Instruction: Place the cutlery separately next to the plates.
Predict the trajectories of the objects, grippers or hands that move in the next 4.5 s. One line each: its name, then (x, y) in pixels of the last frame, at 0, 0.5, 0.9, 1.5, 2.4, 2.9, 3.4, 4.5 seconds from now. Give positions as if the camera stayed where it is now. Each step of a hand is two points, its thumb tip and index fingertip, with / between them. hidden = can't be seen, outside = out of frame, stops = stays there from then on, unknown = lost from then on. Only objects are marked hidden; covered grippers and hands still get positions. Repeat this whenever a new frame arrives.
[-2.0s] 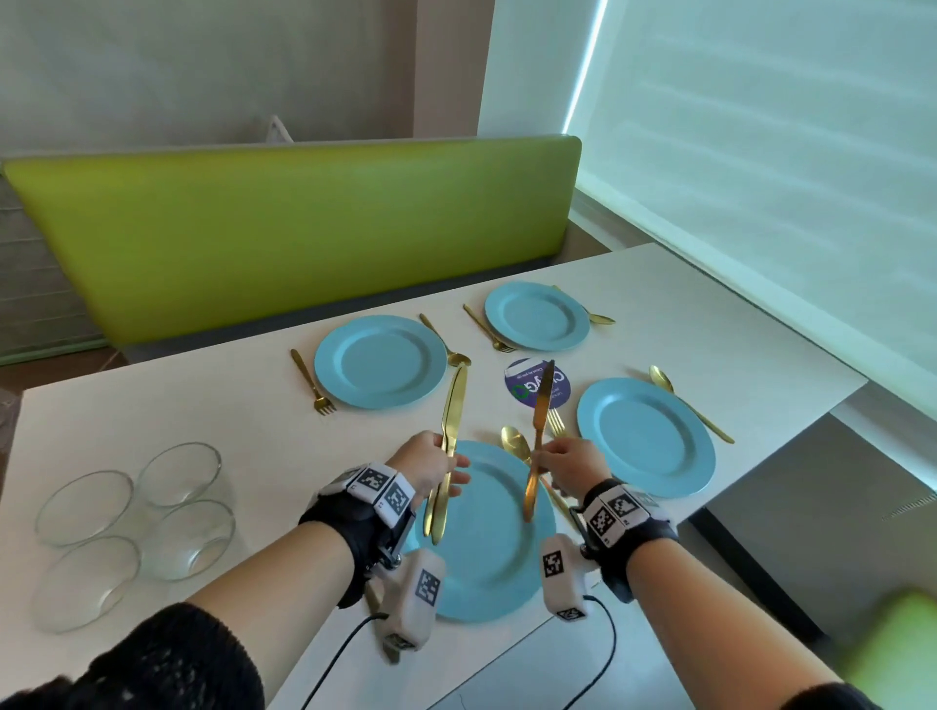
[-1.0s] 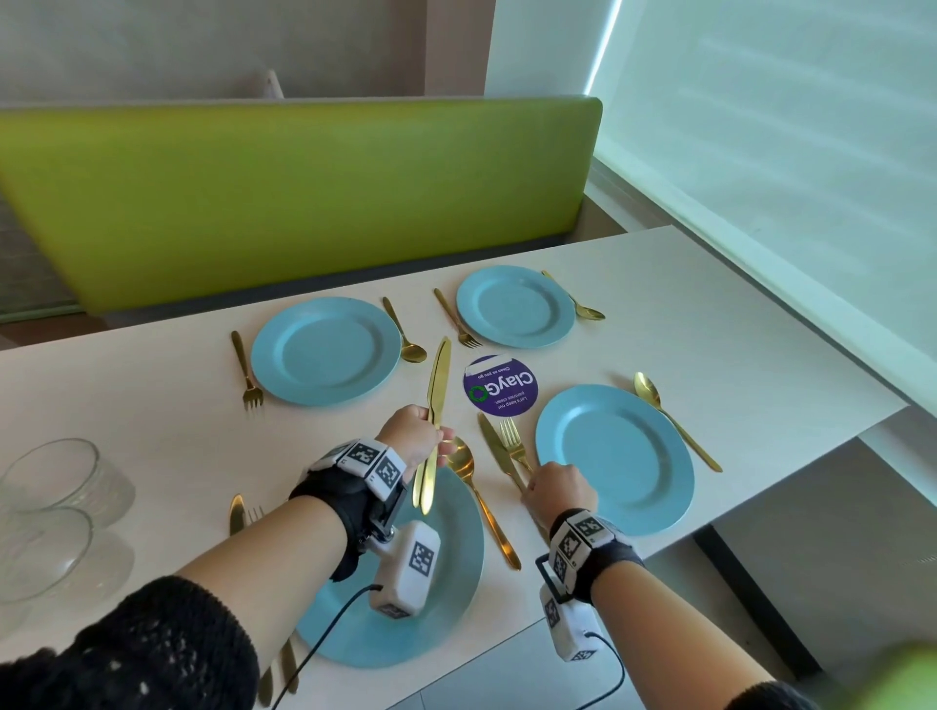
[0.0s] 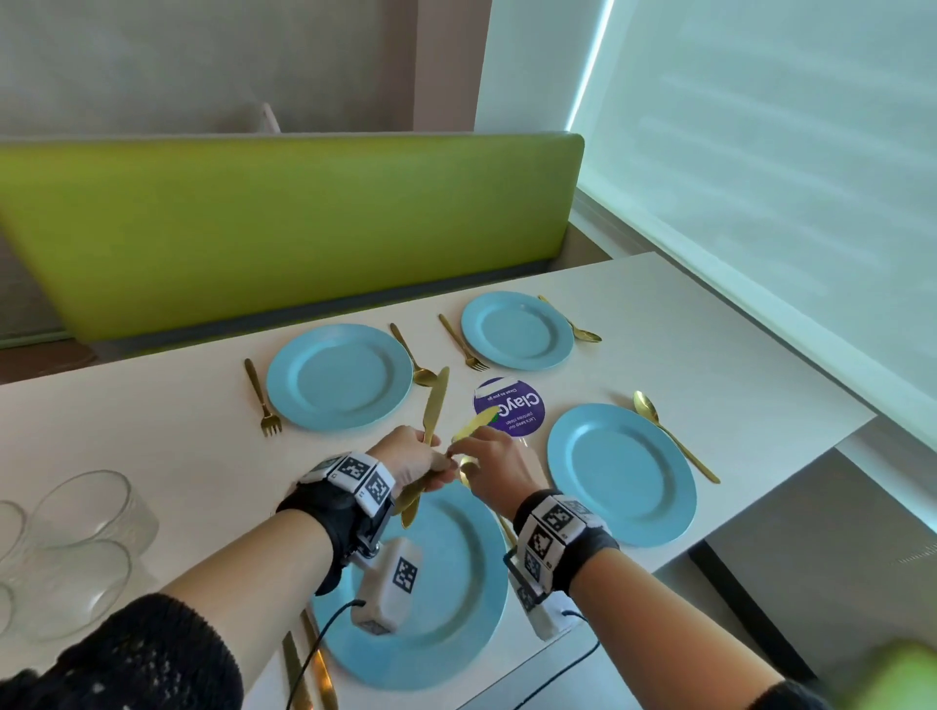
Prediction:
gold knife: (447, 451) (371, 448) (423, 367) (444, 343) (447, 342) (447, 342) (453, 356) (453, 356)
gold knife: (426, 444) (366, 426) (302, 374) (287, 358) (301, 359) (297, 366) (316, 373) (210, 421)
left hand: (446, 464)/(440, 445) (375, 453)/(386, 450) (322, 347)/(322, 368) (303, 346)/(306, 356) (317, 350)/(315, 357) (313, 357)/(311, 364) (314, 389)/(316, 383) (25, 390)/(39, 394)
right hand: (467, 478)/(448, 465) (383, 447)/(394, 461) (433, 359)/(438, 363) (452, 344)/(454, 352) (458, 338)/(457, 344) (459, 337)/(458, 343) (335, 393)/(318, 383) (226, 419)/(231, 430)

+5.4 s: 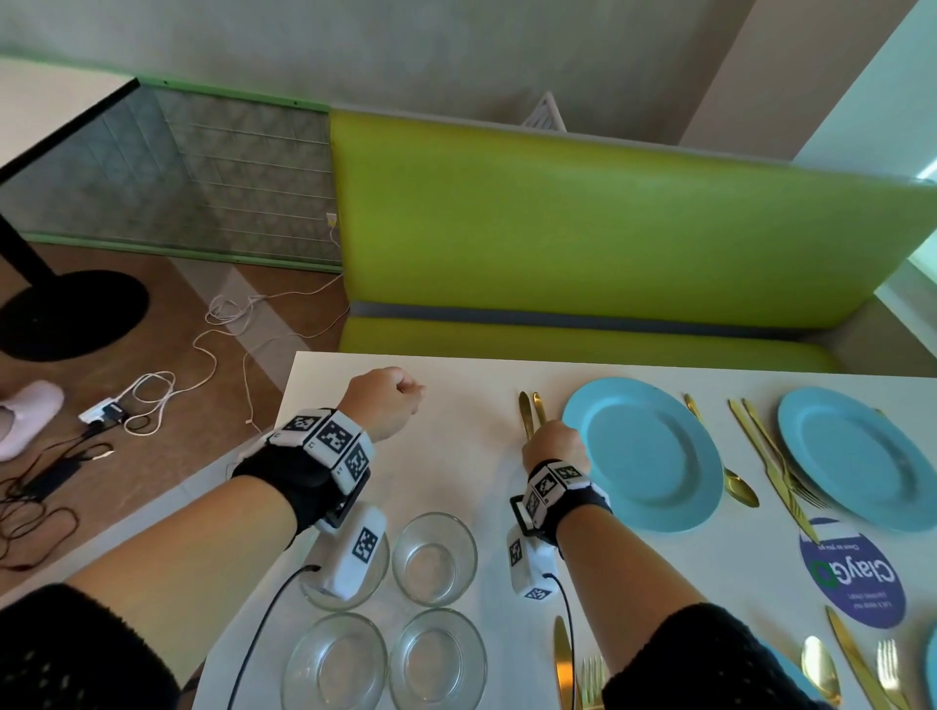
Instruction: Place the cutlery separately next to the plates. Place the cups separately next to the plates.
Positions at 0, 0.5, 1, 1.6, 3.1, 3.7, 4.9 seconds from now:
clear drinking glass: (335, 666) (335, 666) (335, 666) (336, 668) (888, 526) (891, 534) (900, 573)
clear drinking glass: (436, 660) (436, 660) (436, 660) (439, 663) outside outside outside
left hand: (420, 382)/(418, 399) (403, 400)/(408, 409) (229, 576)/(238, 548) outside/(329, 618) (921, 589)/(852, 498) (920, 589)/(857, 515) (921, 633)/(862, 527)
right hand: (546, 443)/(544, 445) (540, 430)/(550, 441) (516, 656)/(537, 621) outside/(481, 615) outside outside outside

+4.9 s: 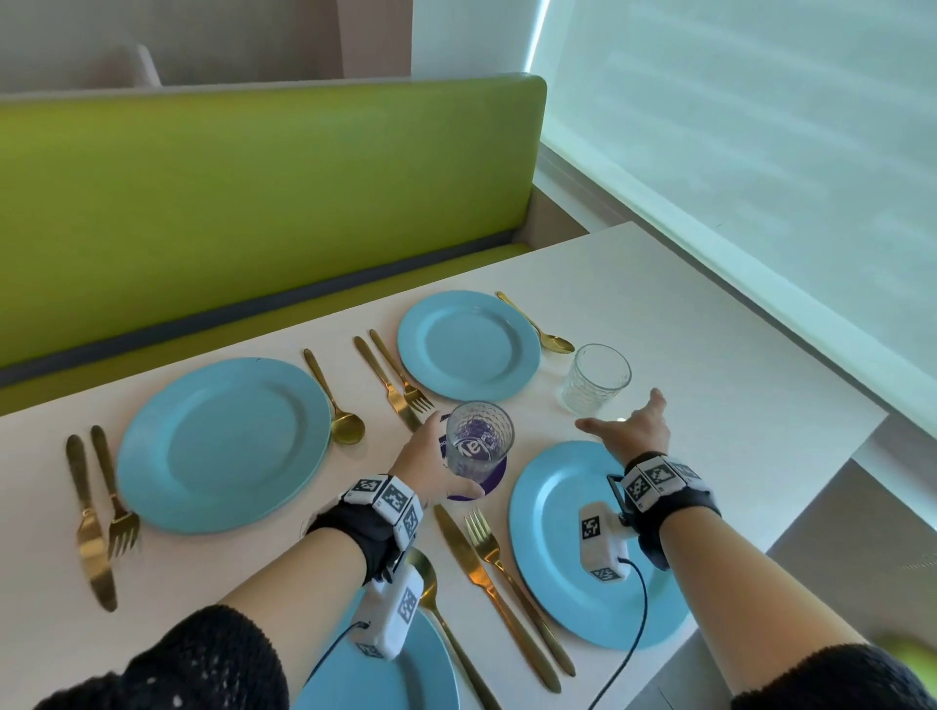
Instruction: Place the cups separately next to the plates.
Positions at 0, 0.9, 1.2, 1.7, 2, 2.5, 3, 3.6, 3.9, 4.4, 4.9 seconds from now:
clear drinking glass: outside outside outside outside outside outside outside (130, 509) (134, 506) (127, 512) (151, 556)
clear drinking glass: outside outside outside outside outside outside (261, 538) (378, 474) stops
left hand: (484, 492)/(448, 414) outside outside outside outside outside outside (154, 568)/(118, 479) (158, 561)/(120, 477) (149, 570)/(110, 484) (166, 620)/(132, 523)
right hand: (581, 419)/(656, 395) (148, 676)/(215, 603) outside outside outside outside (254, 560)/(332, 496) (354, 502)/(419, 457) (356, 505)/(419, 461) (353, 516)/(424, 467) (400, 541)/(436, 486)

